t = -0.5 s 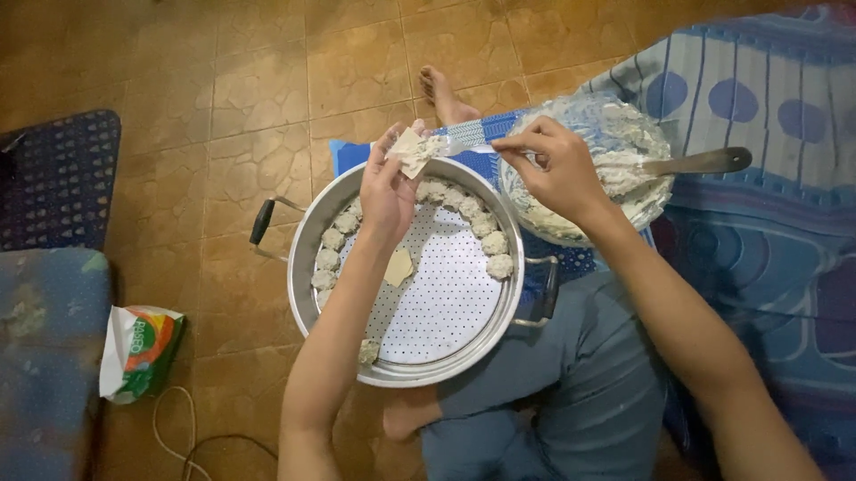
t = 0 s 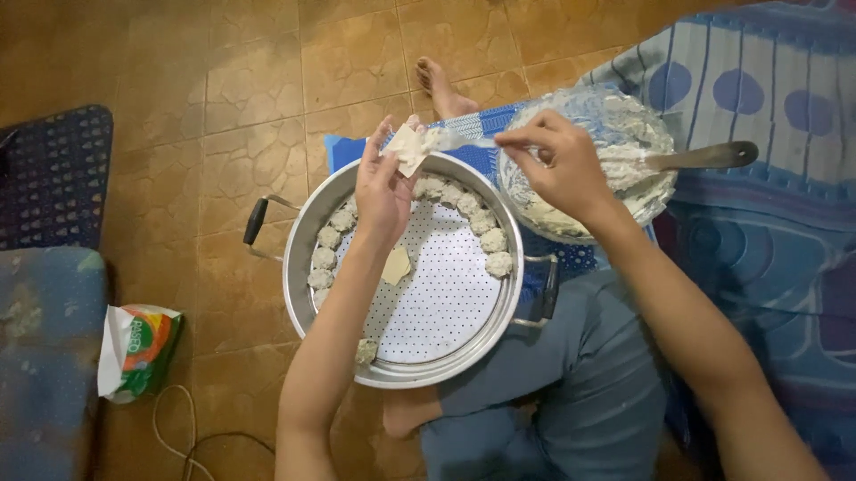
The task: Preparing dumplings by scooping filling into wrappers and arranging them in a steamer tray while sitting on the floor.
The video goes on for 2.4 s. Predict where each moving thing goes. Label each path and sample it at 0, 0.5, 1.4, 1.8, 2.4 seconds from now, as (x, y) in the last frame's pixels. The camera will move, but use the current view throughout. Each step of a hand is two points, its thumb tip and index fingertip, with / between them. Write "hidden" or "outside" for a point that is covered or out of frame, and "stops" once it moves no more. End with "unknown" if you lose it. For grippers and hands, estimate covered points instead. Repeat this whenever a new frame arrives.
metal fork with filling: (471, 142) (475, 131) (508, 109) (473, 151) (478, 139)
right hand: (508, 147)/(495, 138) (515, 137)/(499, 128) (549, 125)/(540, 117) (511, 151)/(499, 150) (518, 142)/(504, 137)

